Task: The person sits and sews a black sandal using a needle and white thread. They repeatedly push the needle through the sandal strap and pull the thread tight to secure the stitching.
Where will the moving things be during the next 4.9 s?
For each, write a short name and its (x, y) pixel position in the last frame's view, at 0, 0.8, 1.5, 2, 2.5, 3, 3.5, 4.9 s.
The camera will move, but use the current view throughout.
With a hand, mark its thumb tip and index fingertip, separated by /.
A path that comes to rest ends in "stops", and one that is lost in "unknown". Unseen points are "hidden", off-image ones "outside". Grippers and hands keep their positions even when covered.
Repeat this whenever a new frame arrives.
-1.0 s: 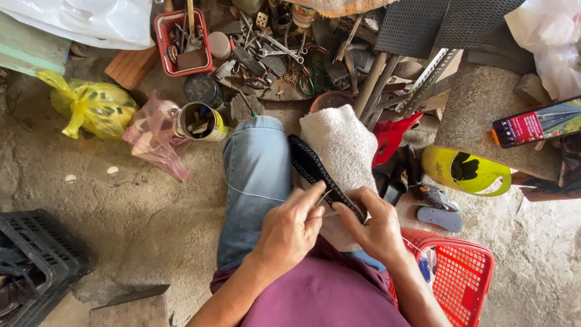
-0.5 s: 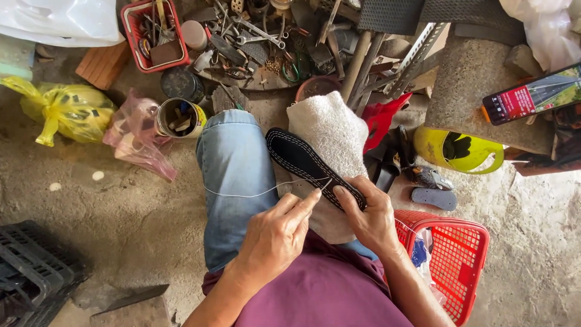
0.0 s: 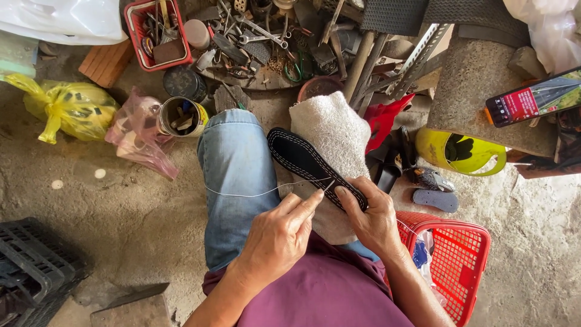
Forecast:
black sandal with white stitching: (316, 168) (312, 174) (304, 185) (301, 189) (287, 191) (287, 191) (290, 191) (310, 169)
metal sewing needle (awl): (328, 186) (317, 188) (306, 186) (299, 188) (259, 202) (244, 224) (278, 218) (319, 186)
white thread: (254, 195) (254, 195) (254, 195) (315, 188) (305, 199) (255, 204) (237, 197) (235, 194)
left hand: (307, 216)/(322, 190) (298, 208)/(319, 186) (288, 200)/(292, 188) (292, 200)/(291, 192) (276, 218)/(236, 223) (267, 212)/(258, 228) (283, 215)/(287, 216) (311, 179)/(311, 176)
right hand: (341, 190)/(339, 185) (324, 199)/(333, 196) (326, 194)/(331, 179) (326, 198)/(321, 189) (317, 204)/(315, 179) (320, 256)/(334, 263) (293, 240)/(303, 191) (345, 206)/(343, 195)

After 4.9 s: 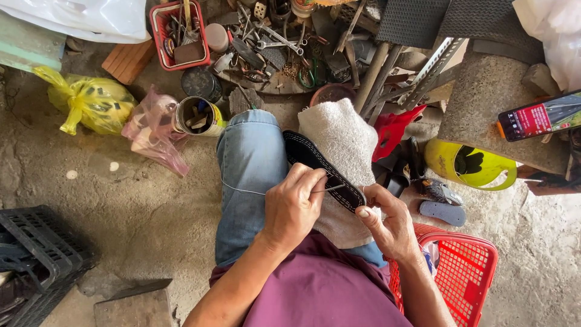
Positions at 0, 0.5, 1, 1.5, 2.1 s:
metal sewing needle (awl): (332, 188) (335, 201) (338, 215) (341, 228) (343, 223)
white thread: (250, 192) (243, 188) (244, 180) (259, 180) (256, 182)
left hand: (325, 180)/(325, 178) (159, 213)/(168, 219) (308, 199)/(299, 175) (320, 219)/(329, 191) (325, 211)/(335, 191)
right hand: (357, 209)/(354, 198) (366, 202)/(360, 198) (360, 207)/(364, 212) (384, 189)/(382, 197) (353, 199)/(352, 195)

